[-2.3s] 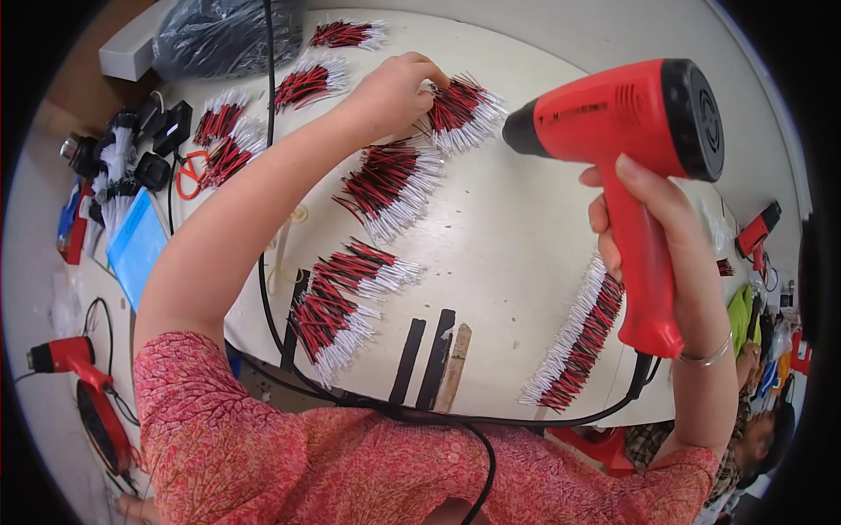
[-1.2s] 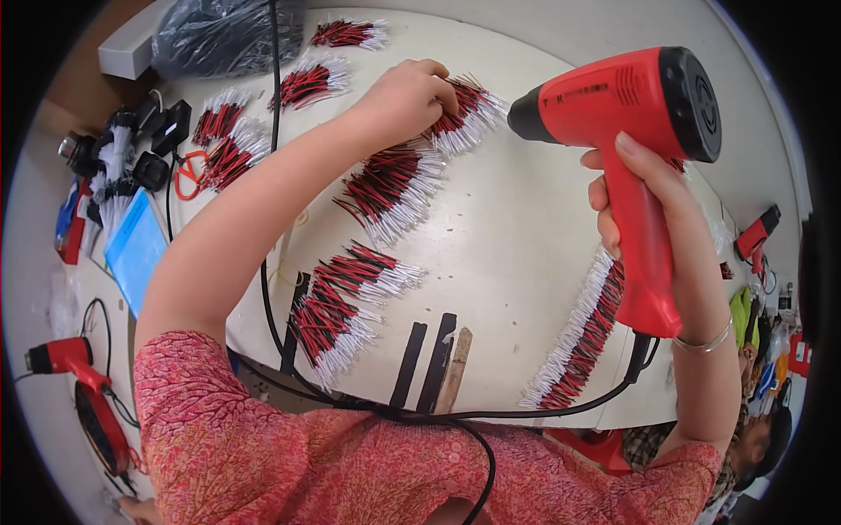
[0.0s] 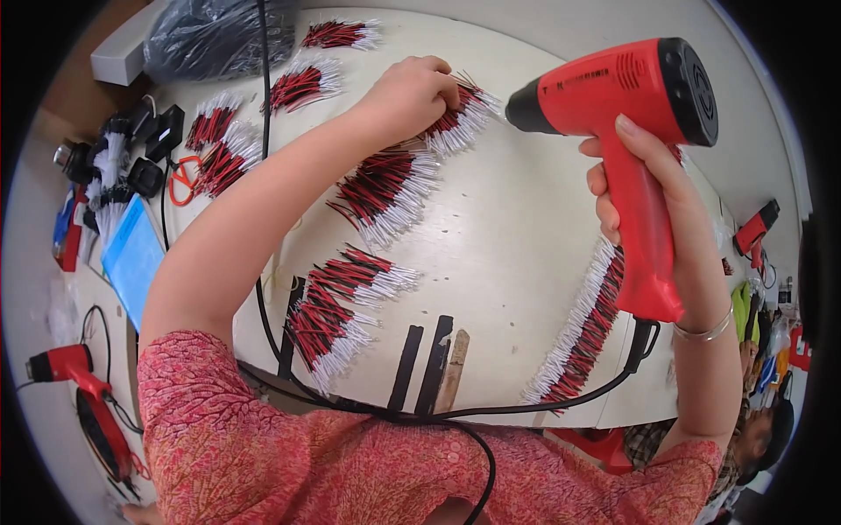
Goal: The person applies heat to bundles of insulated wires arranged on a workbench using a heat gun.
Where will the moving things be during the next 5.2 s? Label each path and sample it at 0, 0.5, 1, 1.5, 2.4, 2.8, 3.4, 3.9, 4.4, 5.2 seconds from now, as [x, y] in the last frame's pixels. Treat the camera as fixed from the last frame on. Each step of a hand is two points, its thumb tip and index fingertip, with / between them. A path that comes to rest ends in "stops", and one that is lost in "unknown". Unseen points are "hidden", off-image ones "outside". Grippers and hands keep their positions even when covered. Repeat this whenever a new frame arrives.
red heat gun: [628, 131] [609, 112] [643, 136] [635, 129] [621, 126] [621, 134] [610, 123] [618, 134] [610, 126] [614, 108]
left hand: [434, 99]/[454, 96] [427, 90]/[443, 79] [502, 121]/[492, 52] [467, 106]/[451, 43] [443, 104]/[453, 101] [440, 96]/[460, 87] [431, 94]/[448, 81] [433, 93]/[447, 79] [427, 91]/[441, 76] [445, 95]/[465, 88]
right hand: [619, 118]/[590, 152] [604, 105]/[573, 141] [641, 119]/[612, 151] [630, 116]/[597, 146] [611, 111]/[578, 146] [615, 120]/[586, 154] [602, 112]/[573, 150] [613, 121]/[577, 154] [607, 115]/[569, 153] [607, 97]/[577, 131]

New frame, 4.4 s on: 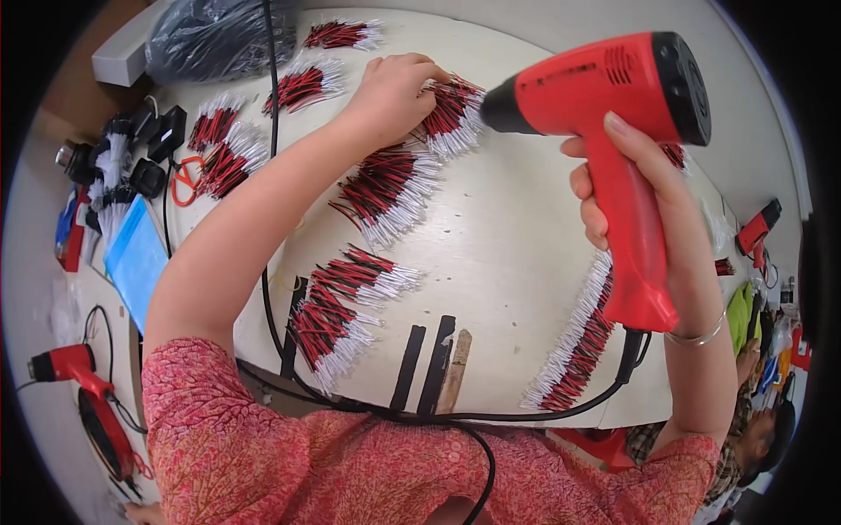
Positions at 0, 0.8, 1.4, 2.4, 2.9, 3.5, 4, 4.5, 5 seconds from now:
red heat gun: [614, 127] [617, 109] [616, 104] [600, 106] [608, 97] [607, 89] [598, 91] [603, 85] [615, 96]
left hand: [431, 91]/[445, 77] [450, 96]/[470, 88] [443, 99]/[460, 94] [438, 92]/[449, 87] [441, 89]/[455, 77] [442, 91]/[455, 82] [438, 93]/[452, 84] [441, 94]/[455, 86] [461, 91]/[476, 86]
right hand: [610, 116]/[573, 153] [610, 98]/[580, 132] [605, 88]/[578, 122] [594, 96]/[572, 134] [598, 83]/[574, 119] [589, 73]/[571, 112] [589, 76]/[569, 114] [591, 70]/[565, 103] [607, 80]/[584, 114]

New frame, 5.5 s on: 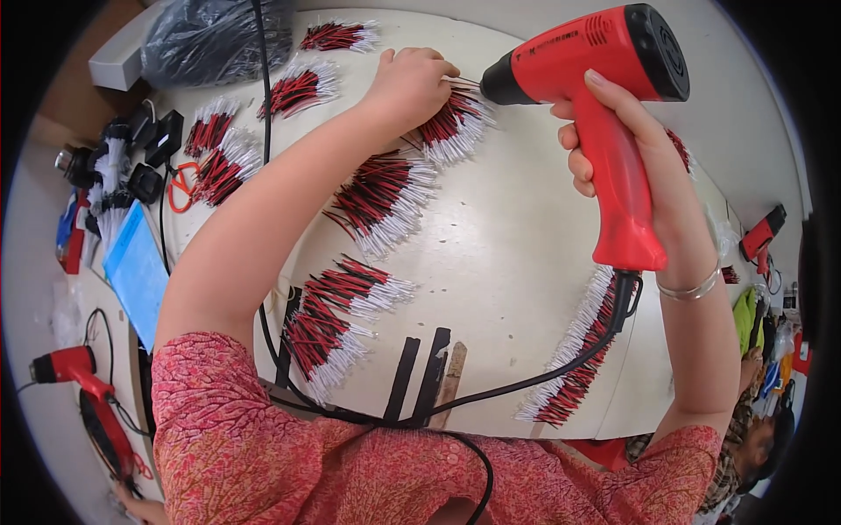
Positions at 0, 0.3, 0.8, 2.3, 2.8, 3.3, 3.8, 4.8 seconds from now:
red heat gun: [601, 93] [597, 94] [613, 93] [606, 101] [613, 157] [623, 195] [714, 440] [661, 471]
bundle of red and black wires with white sleeves: [555, 396] [555, 396] [555, 396] [555, 396] [555, 396] [555, 396] [555, 396] [595, 306]
left hand: [441, 80]/[450, 72] [431, 85]/[439, 76] [432, 85]/[441, 77] [431, 83]/[435, 70] [425, 90]/[427, 75] [413, 95]/[414, 79] [477, 160]/[486, 132] [568, 334]/[584, 322]
right hand: [591, 78]/[559, 110] [588, 77]/[557, 113] [596, 76]/[573, 109] [599, 85]/[568, 125] [613, 151]/[572, 188] [629, 194]/[563, 227] [715, 478]/[693, 414] [647, 513]/[646, 448]

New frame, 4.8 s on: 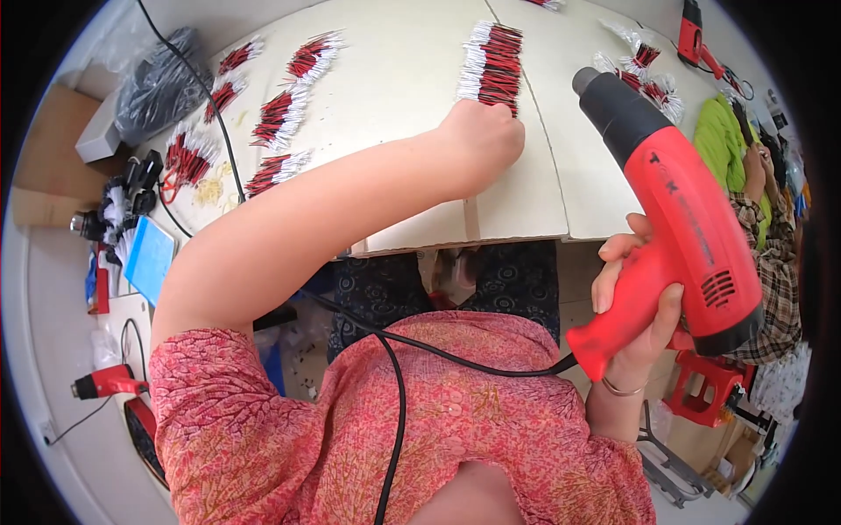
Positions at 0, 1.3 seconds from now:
red heat gun: [668, 223] [619, 201]
bundle of red and black wires with white sleeves: [489, 115] [402, 120]
left hand: [484, 153]/[496, 138] [394, 113]/[396, 103]
right hand: [687, 288]/[632, 212] [633, 256]/[584, 198]

